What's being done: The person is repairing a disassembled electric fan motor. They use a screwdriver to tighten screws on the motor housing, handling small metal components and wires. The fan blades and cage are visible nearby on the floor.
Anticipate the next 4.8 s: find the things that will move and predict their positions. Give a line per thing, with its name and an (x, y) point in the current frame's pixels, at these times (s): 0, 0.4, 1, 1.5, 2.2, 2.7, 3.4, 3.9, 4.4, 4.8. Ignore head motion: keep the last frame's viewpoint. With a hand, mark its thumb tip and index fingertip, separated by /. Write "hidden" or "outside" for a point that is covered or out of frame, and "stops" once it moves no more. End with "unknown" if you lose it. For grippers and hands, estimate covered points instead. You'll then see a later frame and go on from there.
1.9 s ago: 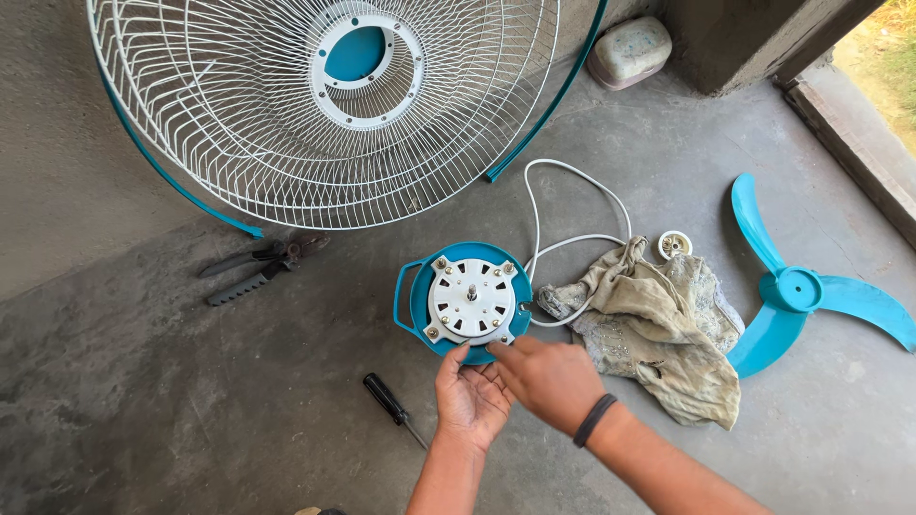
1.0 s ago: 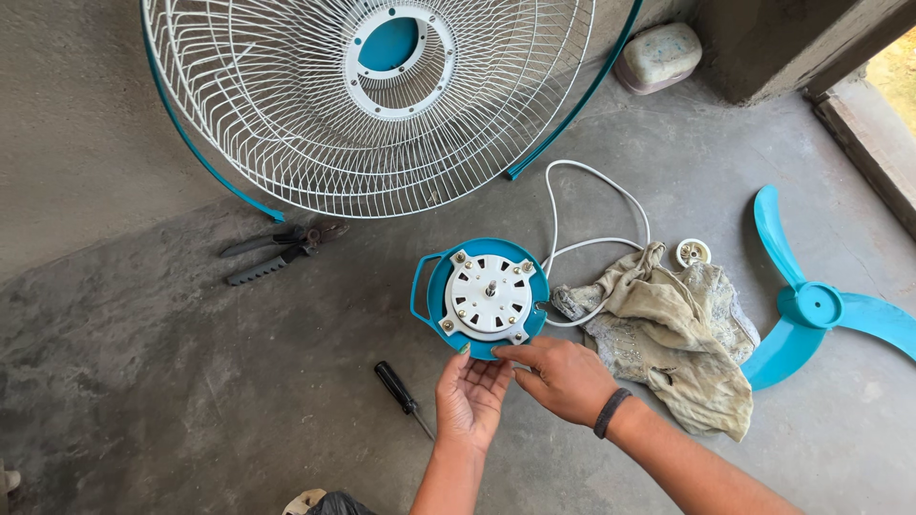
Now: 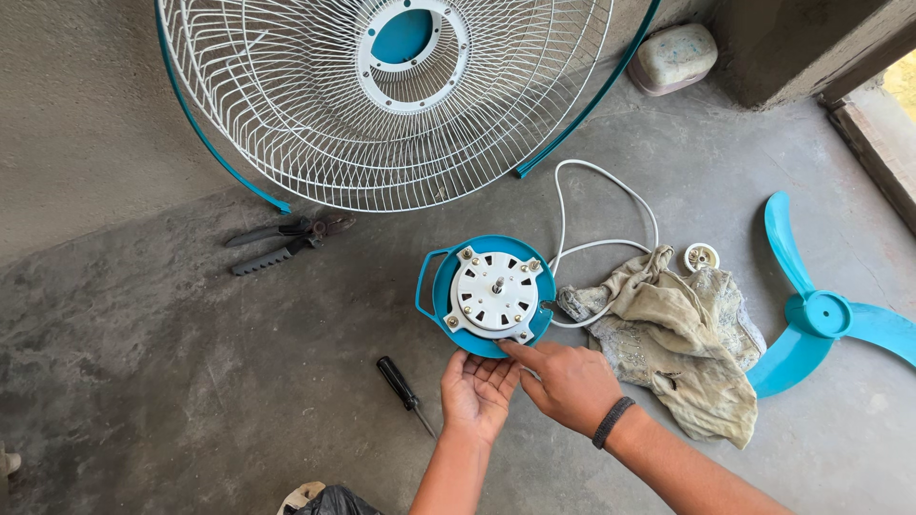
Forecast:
fan motor in teal housing: (494, 293) (494, 293) (494, 293) (494, 293) (494, 293) (494, 293) (510, 281) (536, 280) (602, 306) (640, 315)
left hand: (463, 347)/(493, 341) (456, 343)/(491, 339) (465, 345)/(486, 347) (471, 347)/(483, 347) (448, 333)/(464, 342) (438, 329)/(451, 327) (420, 305)/(441, 297) (479, 274)/(479, 279) (639, 351)/(660, 306) (689, 418)/(731, 303)
right hand: (524, 376)/(503, 343) (524, 375)/(506, 350) (498, 352)/(512, 356) (503, 360)/(494, 349) (518, 370)/(521, 358) (526, 308)/(548, 274) (524, 254)/(535, 257) (605, 249)/(592, 264) (617, 291)/(572, 260) (646, 301)/(600, 265)

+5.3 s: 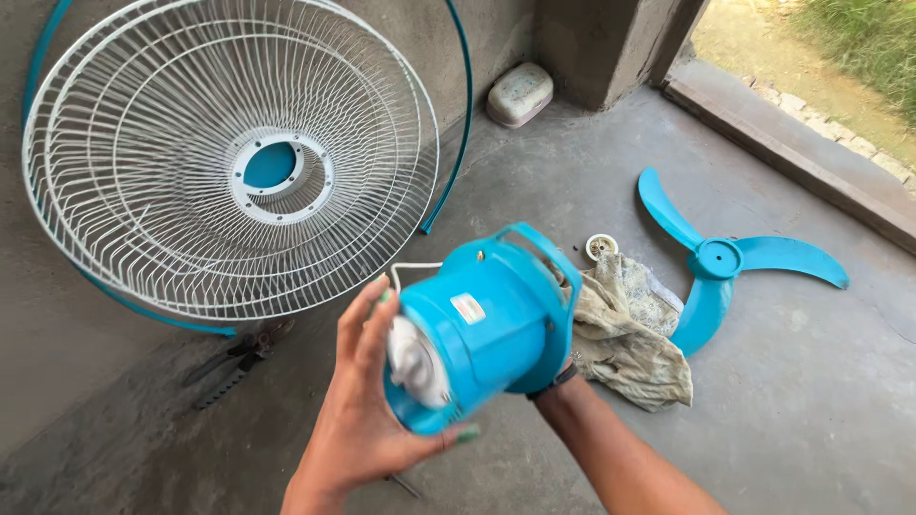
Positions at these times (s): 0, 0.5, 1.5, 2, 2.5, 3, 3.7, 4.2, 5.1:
fan motor in teal housing: (484, 329) (406, 352) (411, 326) stops
small metal bolt: (498, 376) (498, 376) (498, 376) (498, 376) (482, 374) (473, 361) (468, 364) hidden hidden
left hand: (464, 429)/(382, 292) (345, 373)/(386, 351) (434, 377)/(444, 375) (468, 380)/(459, 380) (460, 381)/(455, 378) (437, 381)/(433, 368) (439, 367)/(436, 353) (442, 354)/(445, 346) (435, 379)/(443, 378)
right hand: (533, 270)/(480, 259) (430, 304)/(430, 322) (406, 327)/(405, 307) (491, 387)/(508, 373) (483, 375)/(489, 369) (472, 354)/(474, 357) (478, 346)/(464, 354) (463, 347)/(467, 357) (462, 349)/(466, 356)

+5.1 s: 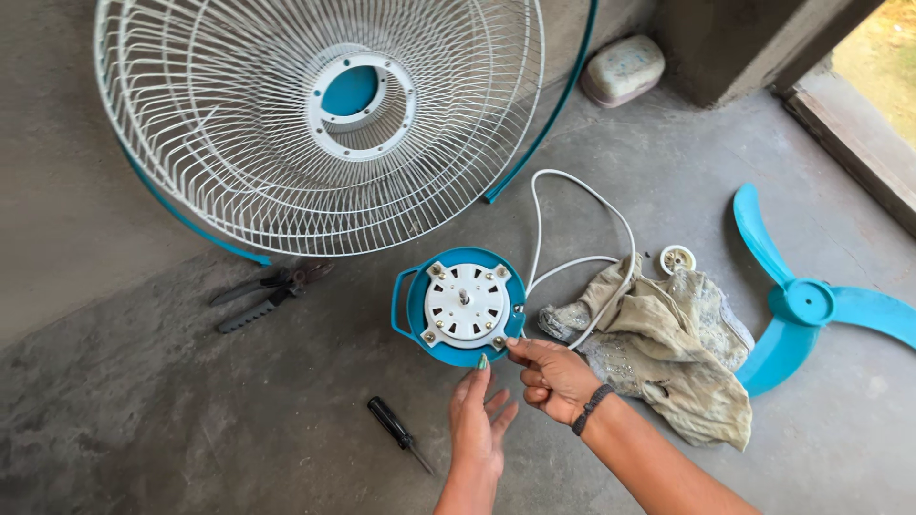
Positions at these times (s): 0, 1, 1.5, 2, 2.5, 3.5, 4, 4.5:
left hand: (480, 366)/(485, 366) (484, 353)/(494, 353) (486, 348)/(494, 352) (490, 344)/(492, 346) (487, 343)/(488, 343) (488, 345)/(490, 345) stops
right hand: (515, 342)/(518, 351) (524, 344)/(511, 327) (531, 338)/(519, 318) (511, 330)/(515, 317) (514, 325)/(513, 310) (491, 340)/(490, 328) stops

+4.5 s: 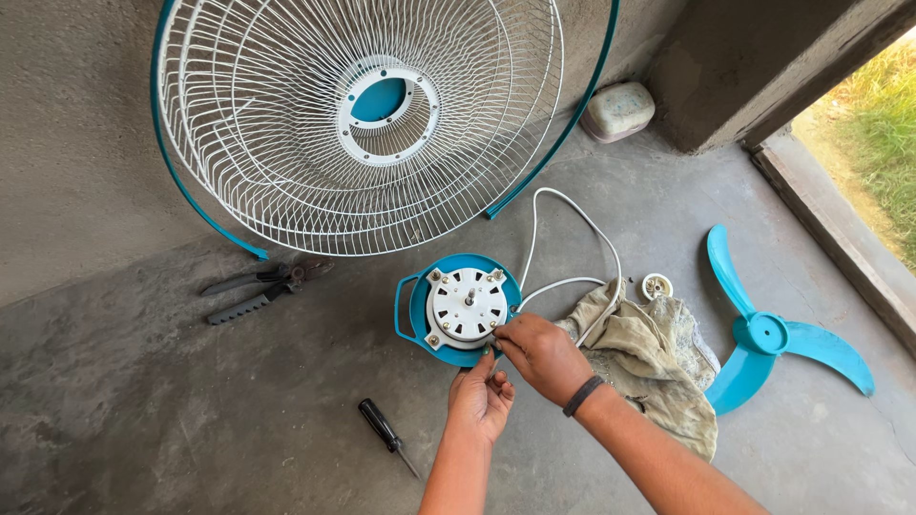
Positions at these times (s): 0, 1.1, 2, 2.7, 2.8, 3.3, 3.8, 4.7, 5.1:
right hand: (501, 343)/(500, 331) (501, 341)/(501, 328) (502, 345)/(503, 327) (490, 341)/(515, 336) (493, 339)/(504, 322) (492, 336)/(502, 314) (495, 331)/(509, 306) stops

